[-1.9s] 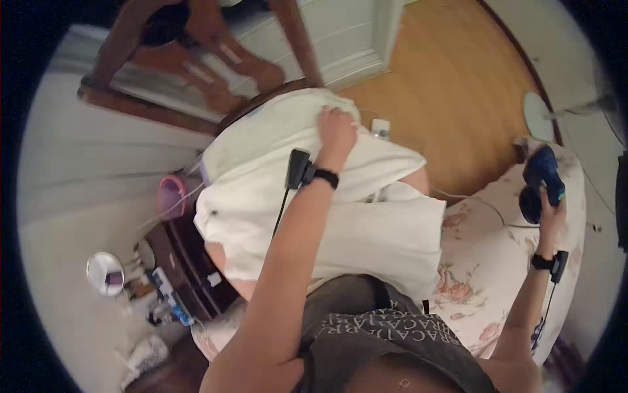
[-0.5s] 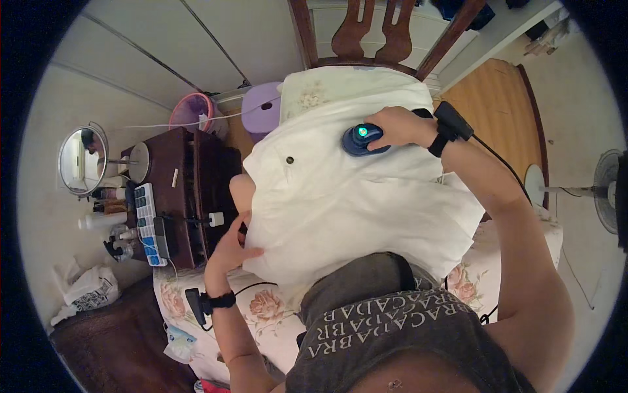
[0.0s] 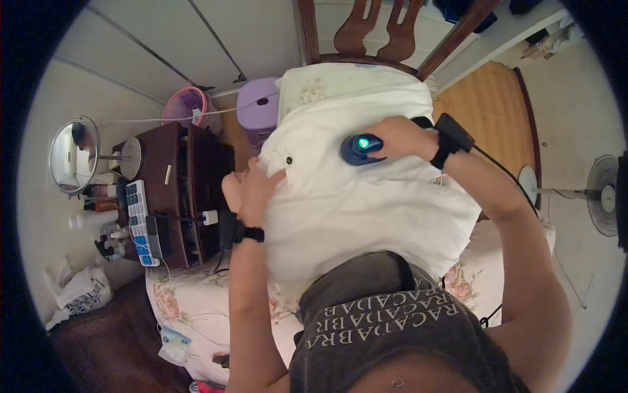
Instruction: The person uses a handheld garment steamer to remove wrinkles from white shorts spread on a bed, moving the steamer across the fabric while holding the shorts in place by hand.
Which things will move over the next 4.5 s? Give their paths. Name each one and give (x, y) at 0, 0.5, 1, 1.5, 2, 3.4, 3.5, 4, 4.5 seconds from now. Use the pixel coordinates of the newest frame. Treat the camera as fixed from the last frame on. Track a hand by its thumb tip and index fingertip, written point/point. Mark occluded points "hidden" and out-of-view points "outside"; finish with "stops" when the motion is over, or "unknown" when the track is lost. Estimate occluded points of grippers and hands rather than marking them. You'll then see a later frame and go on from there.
dark blue handheld garment steamer: (367, 147) (334, 159) (310, 162) (389, 131) (368, 139) (395, 133) (396, 133) (401, 132) (401, 132)
white shorts: (353, 189) (345, 190) (342, 192) (350, 185) (347, 185) (351, 185) (351, 184) (356, 179) (357, 174)
left hand: (282, 172)/(257, 161) (252, 163)/(241, 152) (250, 162)/(242, 153) (257, 164)/(248, 156) (256, 162)/(248, 154) (264, 166)/(255, 162) (263, 163)/(255, 160) (255, 137)/(278, 127) (306, 123)/(328, 117)
right hand: (370, 158)/(364, 140) (343, 166)/(340, 151) (323, 169)/(320, 152) (390, 141)/(391, 123) (376, 151)/(376, 135) (399, 142)/(401, 127) (400, 142)/(402, 127) (406, 144)/(408, 128) (406, 143)/(409, 128)

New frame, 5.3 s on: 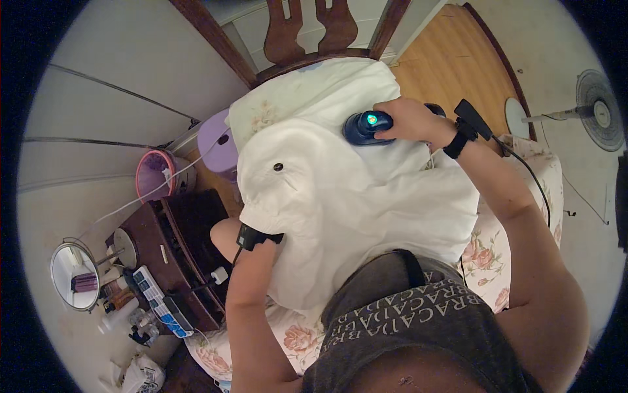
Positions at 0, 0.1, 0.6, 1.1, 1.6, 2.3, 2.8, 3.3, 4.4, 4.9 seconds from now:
dark blue handheld garment steamer: (372, 126) (372, 126) (371, 128) (373, 127) (371, 126) (359, 120) (335, 165) (319, 173) (272, 204) (412, 128)
white shorts: (341, 193) (341, 192) (341, 189) (341, 190) (340, 190) (333, 192) (327, 198) (324, 196) (323, 203) (342, 198)
left hand: (276, 164)/(283, 143) (269, 160)/(284, 141) (257, 158)/(273, 139) (261, 160)/(279, 144) (256, 161)/(274, 145) (218, 203)/(233, 194) (217, 201)/(217, 195) (214, 197)/(215, 190) (210, 194)/(211, 190) (276, 187)/(259, 170)
right hand: (379, 136)/(377, 117) (379, 136)/(376, 117) (380, 138)/(379, 119) (379, 137)/(378, 119) (378, 137)/(378, 118) (366, 133)/(365, 112) (345, 174)/(336, 155) (329, 184)/(322, 164) (287, 209)/(281, 189) (412, 144)/(408, 115)

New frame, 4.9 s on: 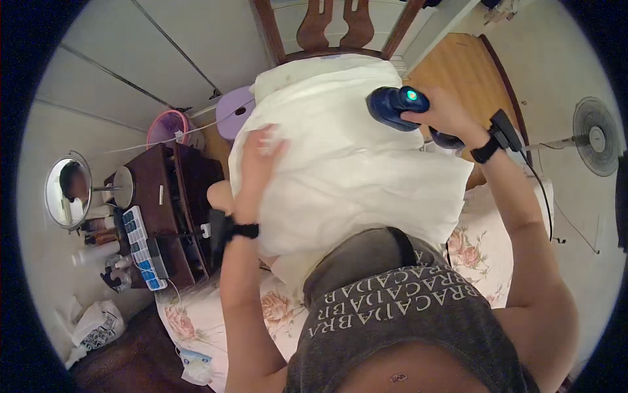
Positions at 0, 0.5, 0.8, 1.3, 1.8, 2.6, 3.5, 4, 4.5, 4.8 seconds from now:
dark blue handheld garment steamer: (405, 107) (443, 121) (450, 121) (428, 109) (335, 148) (335, 152) (316, 162) (298, 174) (269, 189) (353, 149)
white shorts: (339, 165) (351, 159) (355, 161) (351, 146) (331, 165) (322, 170) (310, 165) (302, 158) (300, 153) (312, 164)
left hand: (282, 145)/(271, 128) (372, 154)/(366, 149) (366, 161)/(357, 155) (326, 113)/(316, 103) (255, 188)/(237, 183) (230, 193)/(237, 189) (220, 191)/(202, 180) (213, 192)/(192, 178) (207, 189)/(187, 176) (201, 192)/(185, 178)
right hand: (404, 119)/(403, 98) (443, 132)/(445, 113) (451, 130)/(453, 112) (431, 120)/(431, 101) (345, 158)/(344, 138) (344, 163)/(341, 146) (324, 172)/(321, 156) (306, 184)/(300, 165) (282, 195)/(278, 179) (358, 162)/(352, 138)

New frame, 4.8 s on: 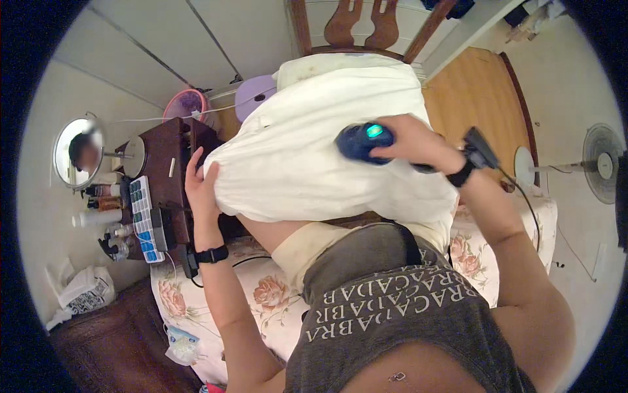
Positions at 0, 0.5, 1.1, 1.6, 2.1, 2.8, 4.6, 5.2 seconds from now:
dark blue handheld garment steamer: (371, 140) (558, 134) (564, 154) (572, 189) (527, 269) (520, 272) (544, 259) (544, 259)
white shorts: (329, 152) (350, 147) (360, 146) (332, 136) (348, 131) (350, 141) (367, 116) (354, 100)
left hand: (215, 165)/(201, 150) (203, 144)/(196, 129) (250, 158)/(248, 157) (155, 95)/(171, 90) (212, 80)/(230, 82) (205, 86)/(222, 83) (237, 131)/(237, 131) (206, 95)/(226, 84)
right hand: (375, 154)/(371, 130) (563, 133)/(562, 132) (567, 150)/(568, 150) (574, 190)/(575, 189) (523, 268)/(523, 270) (510, 269)/(511, 281) (485, 95)/(487, 95) (376, 121)/(356, 117)

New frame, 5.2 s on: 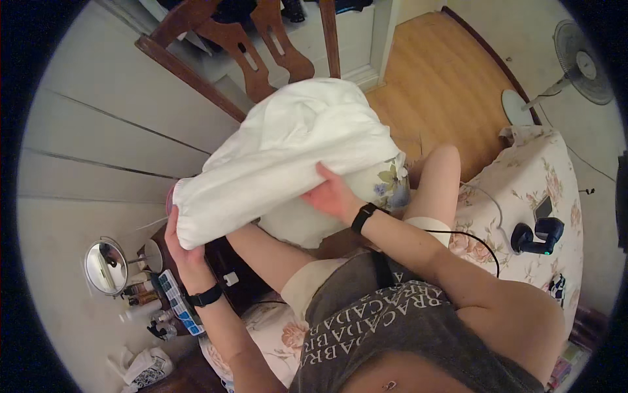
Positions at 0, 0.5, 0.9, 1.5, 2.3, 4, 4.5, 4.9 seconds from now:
white shorts: (289, 155) (275, 149) (304, 176) (279, 182) (316, 177) (314, 165) (319, 168) (320, 169)
left hand: (174, 208)/(184, 192) (99, 232)/(103, 215) (172, 244)/(180, 235) (173, 250)/(175, 241) (230, 240)/(230, 230) (339, 186)/(332, 169) (305, 196)/(284, 177) (251, 230)/(222, 227)
right hand: (319, 163)/(304, 164) (418, 119)/(410, 117) (412, 144)/(425, 123) (343, 93)/(344, 90) (462, 142)/(463, 140) (323, 160)/(313, 152) (453, 133)/(452, 128) (518, 239)/(513, 242)

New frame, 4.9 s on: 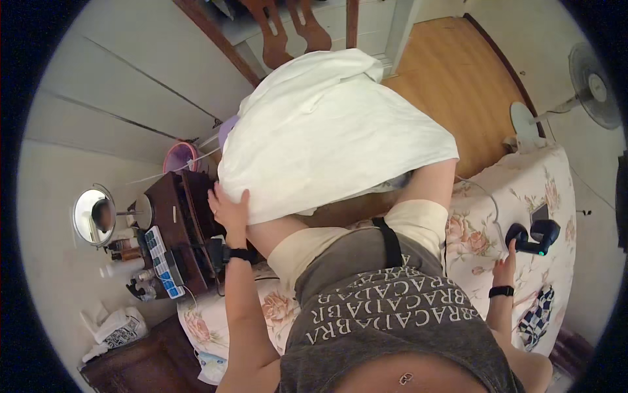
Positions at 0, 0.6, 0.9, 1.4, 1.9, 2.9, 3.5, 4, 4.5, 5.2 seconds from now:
dark blue handheld garment steamer: (536, 237) (541, 231) (542, 150) (356, 134) (354, 132) (372, 129) (349, 98) (311, 159) (333, 158) (292, 160)
white shorts: (324, 140) (325, 138) (325, 136) (314, 140) (313, 140) (314, 140) (311, 141) (298, 142) (298, 141) (302, 137)
left hand: (246, 192)/(216, 186) (238, 190)/(213, 194) (233, 191)/(215, 195) (228, 191)/(221, 200) (227, 189)/(220, 199) (225, 188)/(218, 198) (225, 189)/(218, 199) (227, 189)/(220, 198) (228, 191)/(221, 198) (224, 193)/(215, 201)
right hand: (513, 239)/(507, 243) (539, 223)/(541, 227) (543, 150)/(541, 152) (359, 142)/(369, 125) (366, 144)/(369, 129) (386, 138)/(387, 126) (357, 104)/(363, 93) (330, 162)/(332, 148) (356, 158)/(355, 146) (312, 164)/(314, 151)

